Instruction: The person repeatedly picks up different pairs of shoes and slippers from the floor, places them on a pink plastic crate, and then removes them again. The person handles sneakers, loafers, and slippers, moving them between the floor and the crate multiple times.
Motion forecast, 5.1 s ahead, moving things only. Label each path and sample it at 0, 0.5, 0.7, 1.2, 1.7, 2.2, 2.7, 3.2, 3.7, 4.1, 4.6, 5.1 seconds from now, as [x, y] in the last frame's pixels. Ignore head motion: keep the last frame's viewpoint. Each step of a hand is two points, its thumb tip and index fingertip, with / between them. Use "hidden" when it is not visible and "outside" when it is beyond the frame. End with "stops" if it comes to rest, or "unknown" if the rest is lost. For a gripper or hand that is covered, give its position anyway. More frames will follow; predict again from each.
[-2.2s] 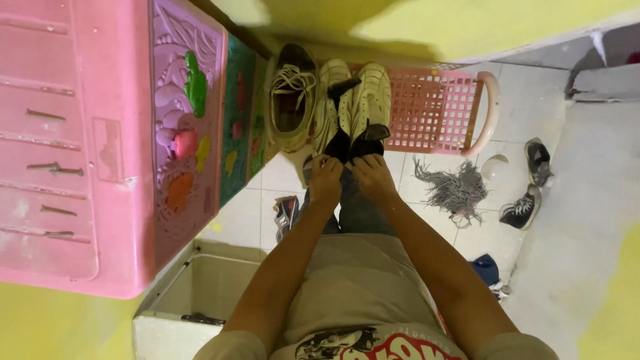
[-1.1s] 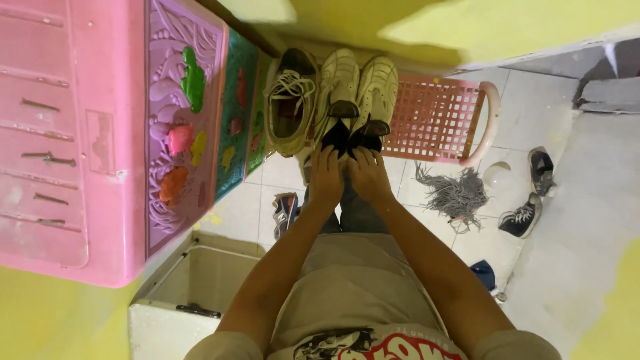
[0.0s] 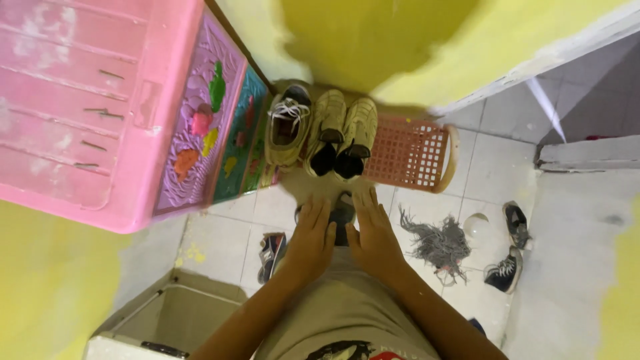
left hand: [333, 227]/[327, 201] [288, 249]/[280, 225] [271, 262]/[262, 237] [243, 275]/[229, 251] [252, 279]/[225, 262] [255, 322]/[227, 314] outside outside outside outside outside outside
right hand: [349, 225]/[356, 193] [301, 245]/[302, 216] [282, 255]/[281, 224] [247, 262]/[240, 231] [263, 258]/[241, 234] [250, 305]/[219, 289] outside outside outside outside outside outside

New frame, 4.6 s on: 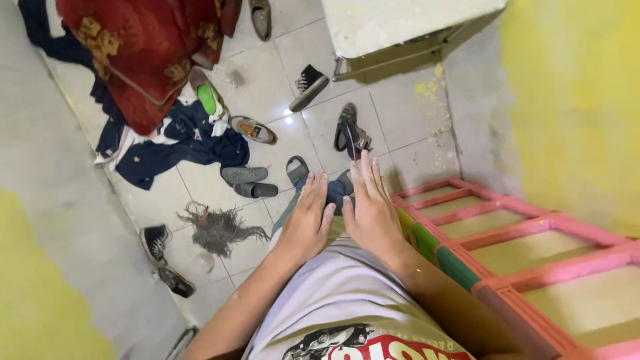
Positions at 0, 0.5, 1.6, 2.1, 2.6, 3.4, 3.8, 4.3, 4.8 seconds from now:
left hand: [332, 208]/[324, 177] [284, 206]/[277, 177] [341, 169]/[336, 148] [358, 151]/[362, 136] [361, 148]/[367, 137] [352, 151]/[359, 142] [352, 148]/[359, 138] [349, 148]/[354, 145] [338, 147]/[345, 145]
right hand: [348, 200]/[354, 162] [311, 206]/[312, 174] [371, 164]/[382, 140] [373, 150]/[386, 137] [369, 154]/[379, 145] [360, 147]/[368, 142] [355, 148]/[356, 147] [356, 147]/[358, 147] [365, 145]/[364, 138]

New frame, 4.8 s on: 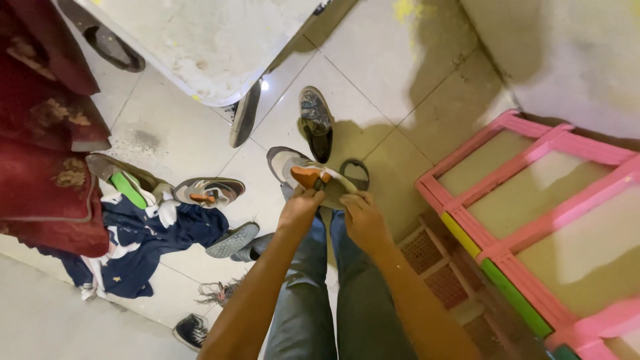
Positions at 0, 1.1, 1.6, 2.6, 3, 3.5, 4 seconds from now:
grey sneaker with orange tongue: [311, 176] [256, 241] [207, 267] [161, 296] [189, 264] [212, 230] [217, 223]
grey sneaker with orange tongue: [209, 192] [209, 192] [209, 192] [209, 192] [209, 192] [209, 192] [223, 189]
left hand: [311, 205]/[320, 198] [281, 264]/[284, 257] [251, 282]/[260, 266] [207, 302]/[200, 293] [233, 276]/[227, 266] [247, 232]/[244, 227] [249, 226]/[245, 221]
right hand: [347, 207]/[341, 198] [296, 263]/[284, 253] [239, 279]/[224, 270] [182, 277]/[172, 270] [216, 245]/[207, 236] [241, 209]/[230, 206] [243, 197]/[234, 197]

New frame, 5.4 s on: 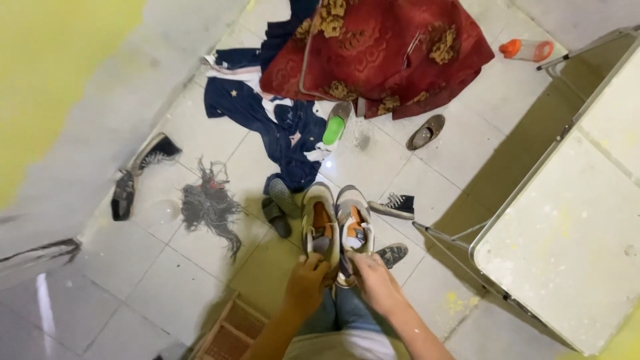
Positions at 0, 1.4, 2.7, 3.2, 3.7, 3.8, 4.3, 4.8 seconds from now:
grey sneaker with orange tongue: [320, 226] [321, 227] outside outside outside outside outside outside
grey sneaker with orange tongue: [354, 228] [378, 224] outside outside outside outside outside outside
left hand: [326, 277]/[328, 268] [358, 305]/[362, 292] outside outside outside outside outside outside
right hand: [355, 275]/[348, 252] [420, 287]/[387, 260] outside outside outside outside outside outside

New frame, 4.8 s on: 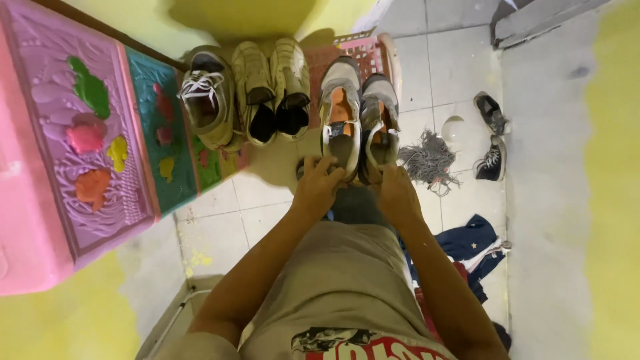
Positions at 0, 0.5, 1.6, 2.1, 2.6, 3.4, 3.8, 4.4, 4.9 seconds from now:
grey sneaker with orange tongue: [341, 117] [329, 101] [329, 80] [329, 86] stops
grey sneaker with orange tongue: [380, 125] [367, 99] [364, 74] [363, 81] stops
left hand: [341, 182]/[344, 175] [340, 155]/[343, 145] [342, 133]/[339, 116] [339, 163]/[330, 138] [334, 188]/[326, 159] [395, 188]/[395, 161] [402, 182]/[412, 152] [398, 225]/[423, 205] [406, 279]/[430, 267]
right hand: [373, 187]/[380, 170] [373, 153]/[376, 142] [369, 132]/[367, 124] [355, 154]/[357, 127] [350, 197]/[362, 163] [417, 190]/[436, 158] [410, 199]/[440, 171] [397, 243]/[431, 229] [400, 296]/[439, 295]

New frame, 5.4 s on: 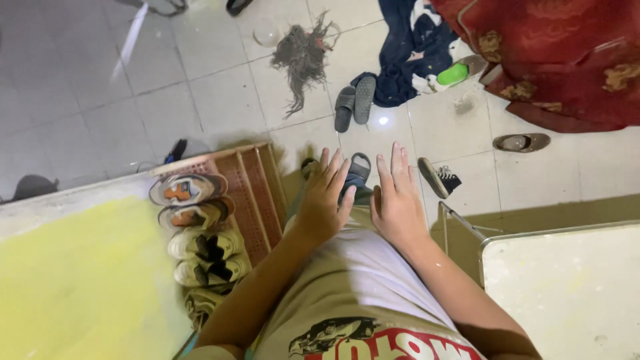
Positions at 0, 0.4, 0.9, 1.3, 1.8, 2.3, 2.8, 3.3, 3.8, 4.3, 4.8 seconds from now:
left hand: [353, 190]/[348, 160] [392, 179]/[395, 145] [420, 153]/[436, 123] [439, 148]/[462, 125] [531, 138]/[561, 116] [607, 139]/[632, 124] [598, 116]/[610, 110] [539, 111]/[549, 112] [501, 129]/[509, 132] [488, 135]/[498, 139] [476, 140]/[488, 143]
right hand: [376, 193]/[381, 157] [412, 188]/[431, 153] [435, 160]/[474, 128] [452, 163]/[492, 143] [542, 158]/[587, 141] [596, 160]/[636, 149] [616, 139]/outside [554, 131]/[565, 139] [507, 146]/[511, 149] [482, 144]/[492, 145] [473, 150]/[483, 147]

